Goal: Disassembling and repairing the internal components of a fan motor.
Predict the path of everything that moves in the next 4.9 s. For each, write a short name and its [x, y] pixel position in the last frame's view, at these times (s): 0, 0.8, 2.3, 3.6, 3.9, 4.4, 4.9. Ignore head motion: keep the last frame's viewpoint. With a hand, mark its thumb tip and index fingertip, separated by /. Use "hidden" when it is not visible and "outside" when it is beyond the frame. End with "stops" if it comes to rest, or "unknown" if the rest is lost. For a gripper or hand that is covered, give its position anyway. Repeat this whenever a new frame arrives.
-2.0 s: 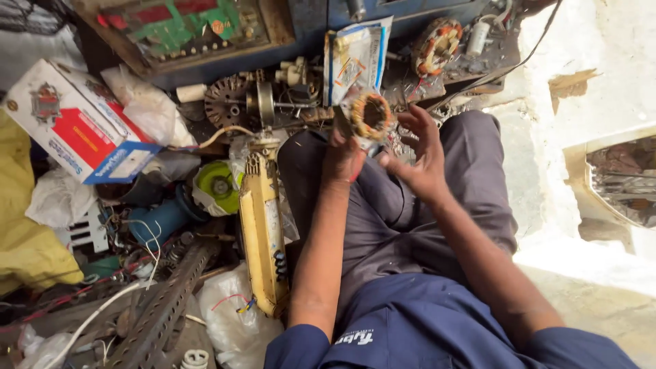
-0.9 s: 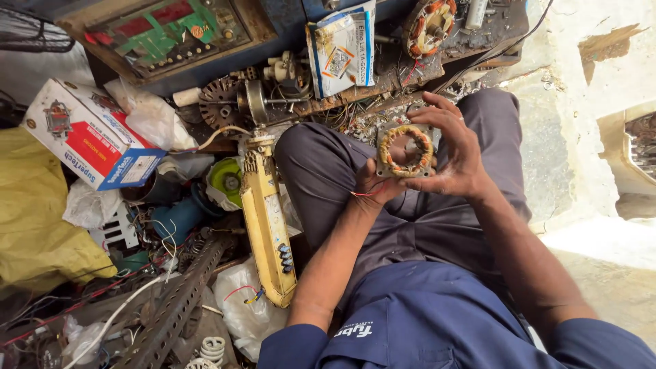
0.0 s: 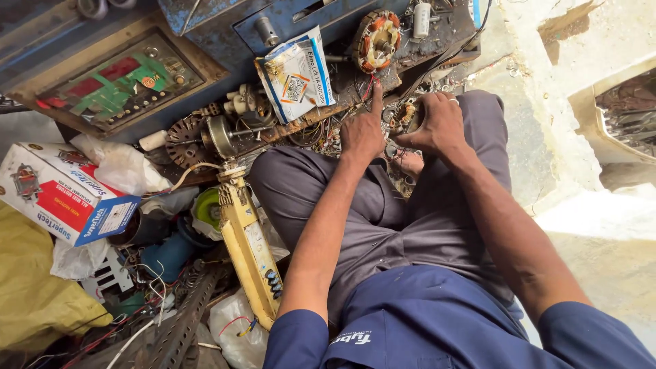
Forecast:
square stator with copper windings and red leads: [408, 117] [403, 124] [388, 143] [393, 152] [395, 141] [420, 125] [398, 154]
left hand: [370, 129]/[373, 82] [366, 157]/[384, 123] [375, 144]/[353, 118] [349, 146]/[332, 107] [363, 186]/[335, 135] [354, 211]/[308, 183] [297, 239]/[252, 218]
right hand: [400, 139]/[418, 103] [396, 143]/[413, 116] [380, 165]/[383, 127] [398, 175]/[391, 132] [396, 163]/[399, 120] [413, 144]/[423, 117] [392, 179]/[408, 137]

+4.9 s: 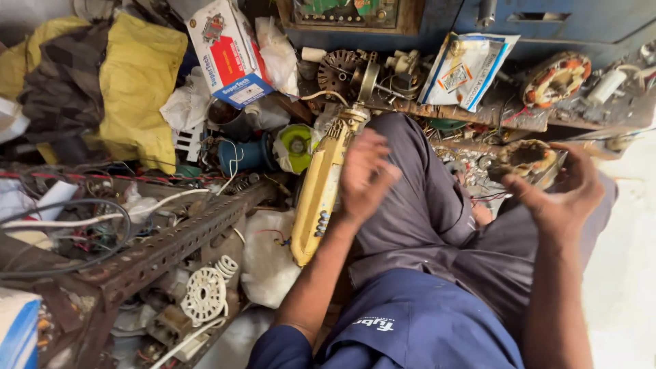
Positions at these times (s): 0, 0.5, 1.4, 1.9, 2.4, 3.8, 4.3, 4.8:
square stator with copper windings and red leads: [527, 162] [397, 160] [281, 182] [275, 187] [259, 195] [351, 191] [362, 172] [374, 177]
round motor housing on cream fan arm: [368, 78] [368, 78] [368, 78] [371, 58] [375, 63] [435, 156] [452, 168] [454, 168]
rotor with steel shaft: [357, 76] hidden hidden hidden hidden [454, 170] stops
left hand: [396, 173]/[373, 135] [394, 203]/[397, 134] [274, 203]/[275, 168] [270, 208]/[266, 183] [262, 212]/[261, 183] [351, 219]/[339, 167] [353, 187]/[355, 154] [366, 196]/[365, 155]
right hand: [507, 178]/[545, 155] [391, 198]/[420, 120] [346, 68]/[379, 50] [361, 60]/[379, 57] [376, 56]/[389, 57] [466, 138]/[434, 127] [479, 172]/[454, 136] [470, 171]/[454, 142]

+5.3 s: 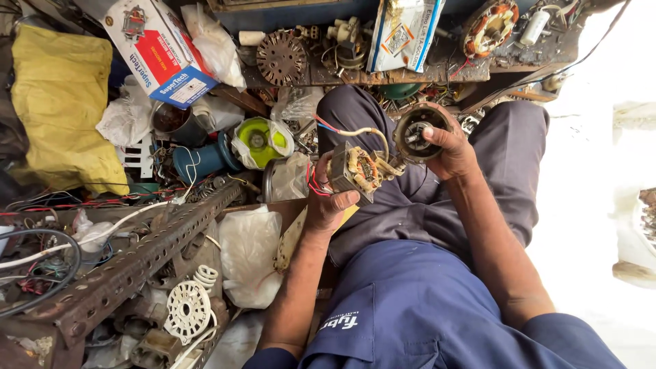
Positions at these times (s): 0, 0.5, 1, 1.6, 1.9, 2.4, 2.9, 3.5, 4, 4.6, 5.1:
square stator with copper windings and red leads: [356, 171] [396, 182] [407, 148] [418, 145] [417, 146] [421, 145] [424, 145] [419, 146] [415, 146] [414, 149] [419, 150]
round motor housing on cream fan arm: [421, 133] [420, 132] [428, 125] [433, 129] [434, 132] [436, 129] [435, 129] [430, 131] stops
rotor with steel shaft: [418, 135] [414, 136] hidden hidden hidden hidden hidden hidden [411, 155] [409, 159] [415, 157]
left hand: [353, 196]/[347, 152] [412, 207]/[381, 149] [419, 174]/[389, 114] [424, 171]/[404, 113] [420, 173]/[408, 113] [420, 169]/[412, 113] [433, 168]/[405, 117] [426, 169]/[404, 115] [421, 169]/[402, 116] [415, 172]/[403, 118] [419, 173]/[408, 123]
right hand: [428, 132]/[418, 107] [472, 100]/[416, 103] [477, 102]/[414, 105] [484, 103]/[413, 105] [485, 102]/[412, 106] [484, 103]/[410, 106] [483, 104]/[412, 108] [477, 106]/[411, 110] [466, 104]/[411, 112] [449, 108]/[413, 112] [455, 105]/[410, 113]

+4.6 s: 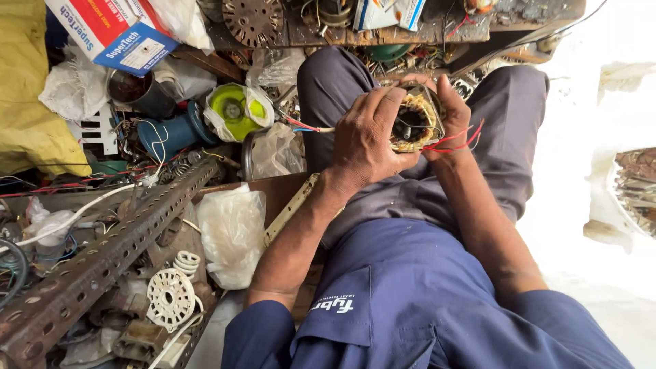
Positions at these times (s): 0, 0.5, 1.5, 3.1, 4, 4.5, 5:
round motor housing on cream fan arm: [427, 101] [431, 100] [428, 97] [420, 114] [414, 113] [389, 115] [414, 133]
rotor with steel shaft: [406, 131] [414, 130] [405, 125] [416, 120] [393, 102] [369, 104] [398, 131]
right hand: [453, 72]/[412, 77] [461, 69]/[409, 79] [456, 69]/[410, 77] [469, 71]/[416, 79] [472, 85]/[421, 81] [408, 135]/[403, 122] [398, 176]/[410, 98]

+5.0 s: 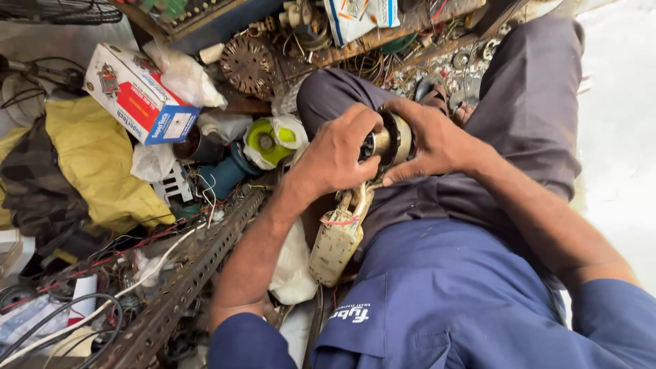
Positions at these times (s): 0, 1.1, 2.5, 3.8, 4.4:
round motor housing on cream fan arm: [395, 139] [378, 155] [365, 169] [375, 155] [374, 147]
rotor with steel shaft: [374, 144] hidden hidden [271, 196] [262, 221]
left hand: [378, 156]/[376, 121] [362, 163]/[361, 150] [366, 183]/[351, 168] [293, 216]/[265, 203] [282, 213]/[262, 209]
right hand: [389, 184]/[383, 108] [387, 195]/[362, 121] [381, 196]/[357, 138] [397, 183]/[375, 121] [401, 150]/[378, 111]

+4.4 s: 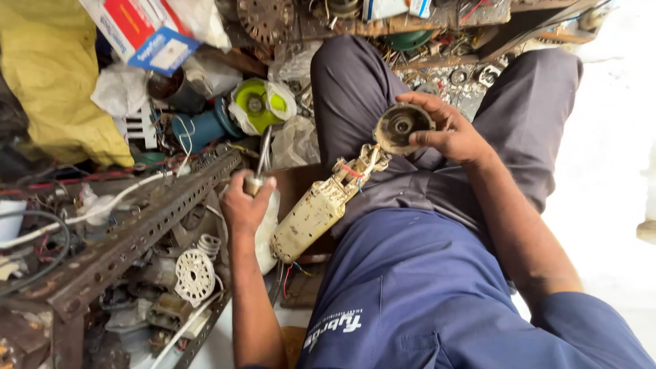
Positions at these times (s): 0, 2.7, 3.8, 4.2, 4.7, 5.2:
square stator with copper windings and red leads: hidden outside [427, 129] [359, 175] [338, 87] [408, 119]
round motor housing on cream fan arm: [403, 129] [393, 152] [395, 132] [396, 127] [397, 108] hidden
rotor with steel shaft: [253, 183] [264, 215] stops
left hand: [274, 181]/[253, 172] [299, 135]/[261, 107] [432, 172]/[406, 57] [353, 207]/[366, 121] [348, 131]/[316, 20] [396, 121]/[433, 80]
right hand: [413, 143]/[401, 99] outside [430, 103]/[406, 103] [436, 94]/[380, 103] [420, 72]/[383, 87] [458, 59]/[388, 74]

